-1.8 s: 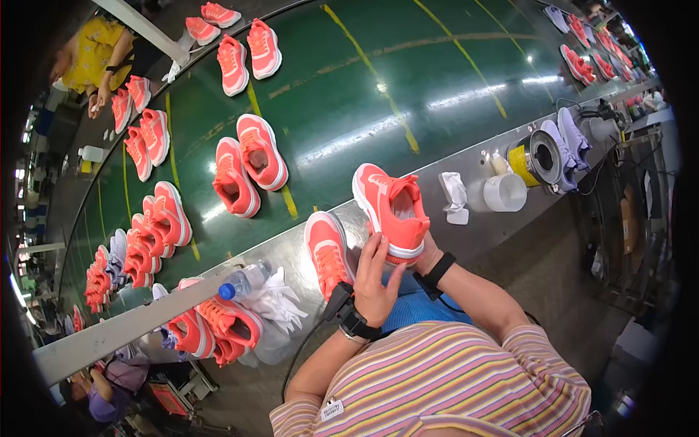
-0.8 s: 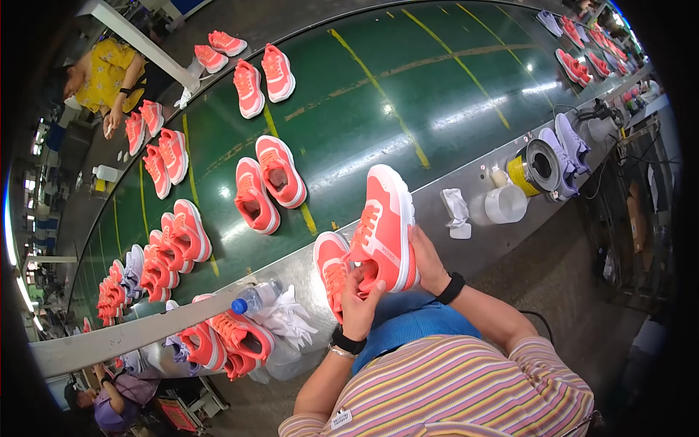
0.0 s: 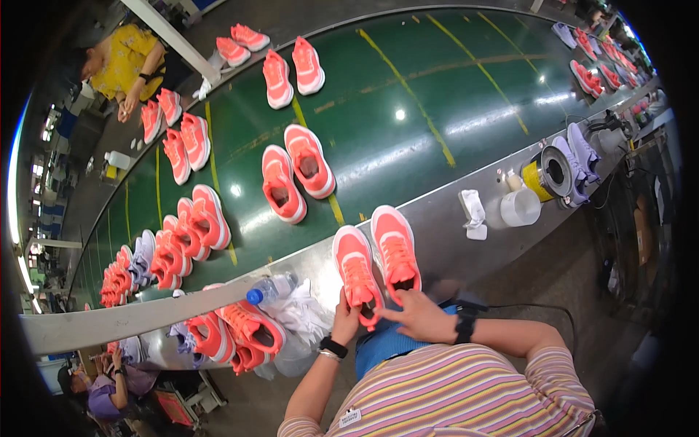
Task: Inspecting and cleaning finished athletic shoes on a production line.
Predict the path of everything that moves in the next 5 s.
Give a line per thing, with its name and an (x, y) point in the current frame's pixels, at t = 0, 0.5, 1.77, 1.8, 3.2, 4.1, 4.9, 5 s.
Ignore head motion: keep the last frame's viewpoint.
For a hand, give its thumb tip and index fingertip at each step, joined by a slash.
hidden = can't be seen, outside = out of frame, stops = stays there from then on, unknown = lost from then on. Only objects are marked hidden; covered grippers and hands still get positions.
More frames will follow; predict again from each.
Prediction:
coral sneaker: (396, 253) (418, 199) (513, 90) stops
coral sneaker: (357, 273) (400, 207) (484, 93) stops
coral sneaker: (282, 185) (282, 185) (355, 267) (361, 266) (382, 276) (374, 278) (374, 265) (379, 264)
coral sneaker: (309, 162) (309, 162) (309, 162) (309, 162) (436, 254) (435, 253) (421, 248) (415, 251)
left hand: (358, 301)/(346, 284) (370, 263)/(358, 241) (389, 321)/(381, 306) (391, 321)/(384, 307) (371, 295)/(373, 282) (368, 301)/(367, 288) (378, 300)/(347, 277) (393, 296)/(357, 273)
right hand: (398, 327)/(380, 309) (429, 240)/(429, 226) (444, 279)/(446, 244) (434, 287)/(438, 255) (448, 275)/(438, 260) (448, 270)/(438, 255) (437, 280)/(444, 239) (427, 285)/(433, 242)

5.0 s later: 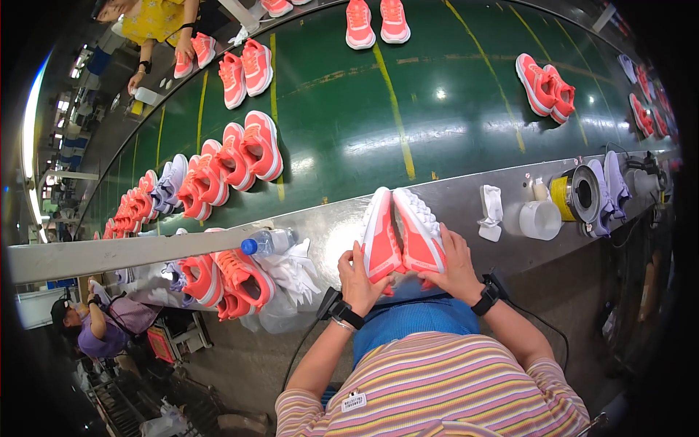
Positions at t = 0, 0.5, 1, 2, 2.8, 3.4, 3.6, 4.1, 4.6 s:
coral sneaker: (380, 237) (368, 249) (359, 234) (397, 157) (434, 124) (465, 107) stops
coral sneaker: (419, 233) (427, 245) (434, 228) (447, 150) (518, 132) (410, 257) (345, 252) (349, 263) (345, 265)
white cleaning cloth: (491, 204) (491, 204) (491, 204) (491, 204) (491, 204) (491, 204) (478, 198) (567, 253) (524, 246)
left hand: (388, 274)/(356, 241) (344, 247)/(357, 246) (326, 228)/(348, 228) (378, 158)/(399, 151) (416, 120)/(431, 121) (387, 272)/(441, 219) (355, 256)/(331, 216) (364, 254)/(344, 222) (360, 262)/(340, 232)
right hand: (425, 271)/(441, 227) (440, 233)/(432, 227) (453, 205)/(436, 216) (469, 147)/(445, 139) (541, 132)/(502, 117) (397, 217)/(379, 221) (458, 210)/(464, 200) (564, 228)/(564, 222) (561, 200)/(560, 203)

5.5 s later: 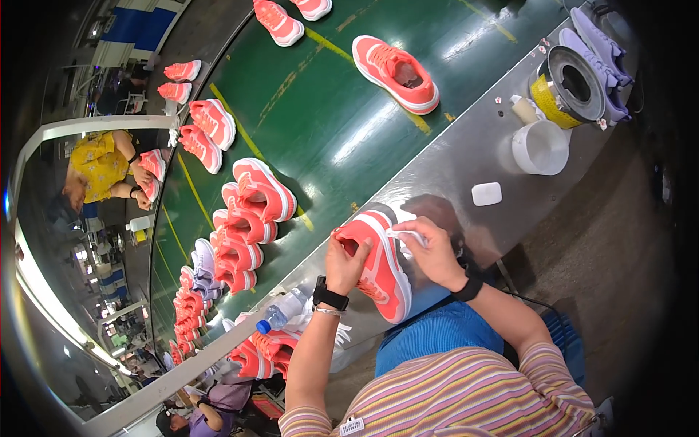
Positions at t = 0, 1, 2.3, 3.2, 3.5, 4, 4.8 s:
coral sneaker: (377, 263) (373, 261) (372, 249) (356, 270) (361, 278) (358, 267) (312, 266)
white cleaning cloth: (405, 237) (374, 222) hidden (363, 242) (352, 227) (376, 255) (386, 209)
left hand: (368, 241)/(351, 233) (372, 249)/(357, 242) (377, 258)/(355, 246) (355, 262)/(344, 250) (353, 261)/(340, 248) (357, 262)/(346, 250) (362, 287)/(351, 256)
right hand: (404, 236)/(397, 230) (369, 227)/(368, 222) (380, 229)/(377, 229) (358, 247)/(361, 240) (346, 231)/(353, 228) (371, 260)/(372, 255) (379, 204)/(378, 206)

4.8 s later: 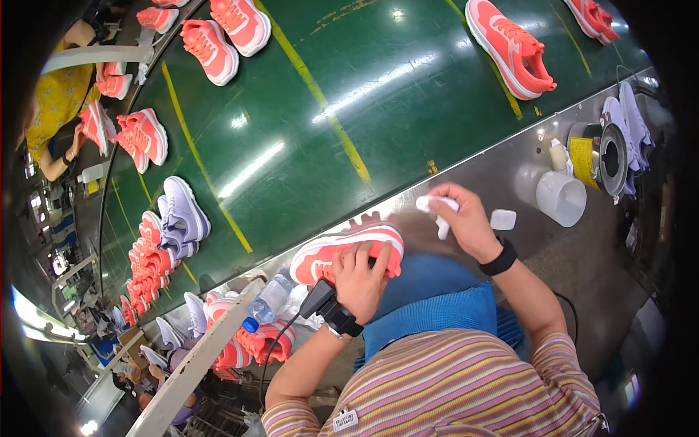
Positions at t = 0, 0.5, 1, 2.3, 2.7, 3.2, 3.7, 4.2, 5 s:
coral sneaker: (344, 255) (339, 257) (345, 252) (599, 56) stops
lavender sneaker: (173, 222) (173, 222) (173, 222) (173, 222) (209, 194) (219, 167) (394, 189) (423, 225) (422, 233)
lavender sneaker: (188, 209) (188, 209) (188, 209) (188, 209) (235, 165) (240, 154) (439, 180) (468, 212) (488, 236)
white cleaning cloth: (439, 210) (385, 237) (431, 248) hidden (479, 226) (478, 215) (534, 187) stops
left hand: (383, 277)/(383, 246) (384, 276)/(386, 258) (376, 276)/(372, 258) (531, 116)/(541, 108) (265, 199)/(247, 180) (250, 182)/(227, 170) (420, 240)/(402, 217) (419, 243)/(405, 228) (412, 250)/(410, 232)
right hand: (430, 202)/(426, 201) (381, 241)/(379, 237) (437, 249)/(435, 245) (503, 258)/(499, 248) (486, 245)/(482, 235) (478, 232)/(476, 220) (525, 197)/(528, 177) (465, 225)/(470, 186) (487, 223)/(474, 211)

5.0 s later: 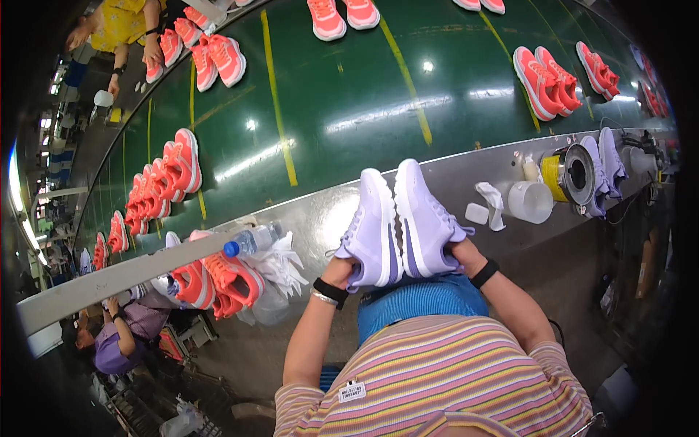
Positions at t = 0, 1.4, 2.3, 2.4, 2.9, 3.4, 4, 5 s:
lavender sneaker: (371, 229) (352, 235) stops
lavender sneaker: (425, 220) (427, 252) (420, 261) (418, 260) (418, 259) (430, 249) (408, 232) (383, 216)
white cleaning cloth: (491, 203) (491, 203) (422, 240) (425, 250) (426, 249) (478, 209) stops
left hand: (362, 249)/(363, 234) (405, 263)/(395, 244) (413, 277)/(399, 253) (413, 277)/(396, 255) (412, 278)/(397, 253) (410, 271)/(410, 250) (393, 284)/(383, 259) (344, 275)/(320, 244)
right hand: (437, 232)/(427, 221) (449, 264)/(440, 236) (414, 249)/(414, 245) (416, 251)/(415, 248) (417, 250)/(418, 250) (486, 193)/(485, 191) (430, 270)/(429, 221) (417, 254)/(427, 209)

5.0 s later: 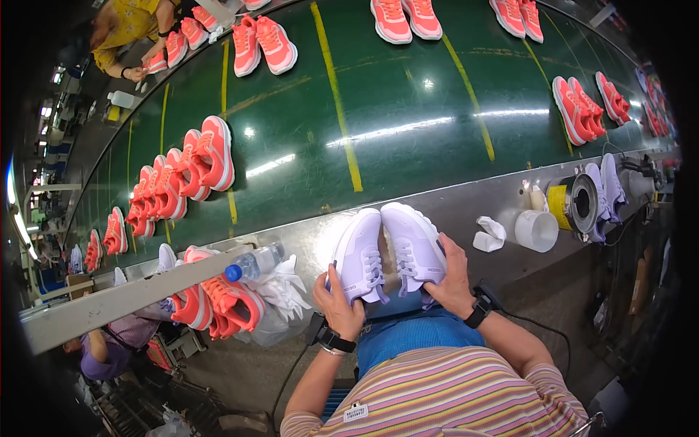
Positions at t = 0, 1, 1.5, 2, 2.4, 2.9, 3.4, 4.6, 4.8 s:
lavender sneaker: (359, 256) (363, 267) (364, 255) (351, 249) (343, 249) (342, 260) stops
lavender sneaker: (414, 247) (421, 248) (433, 239) (429, 228) (422, 227) (417, 235) (409, 236) (404, 237) (410, 237)
white cleaning cloth: (490, 231) (490, 231) (490, 231) (490, 231) (490, 231) (490, 231) (467, 235) (434, 256) (467, 256)
left hand: (352, 300)/(330, 267) (335, 266)/(346, 261) (332, 249)/(352, 253) (323, 245)/(343, 237) (322, 255)/(331, 243) (423, 271)/(409, 270) (419, 275)/(405, 281) stops
right hand: (428, 280)/(442, 236) (438, 233)/(425, 233) (453, 218)/(434, 230) (454, 213)/(431, 220) (450, 215)/(425, 220) (440, 233)/(420, 234) (470, 241)/(472, 236) (433, 263)/(432, 261) (466, 244)/(465, 243)

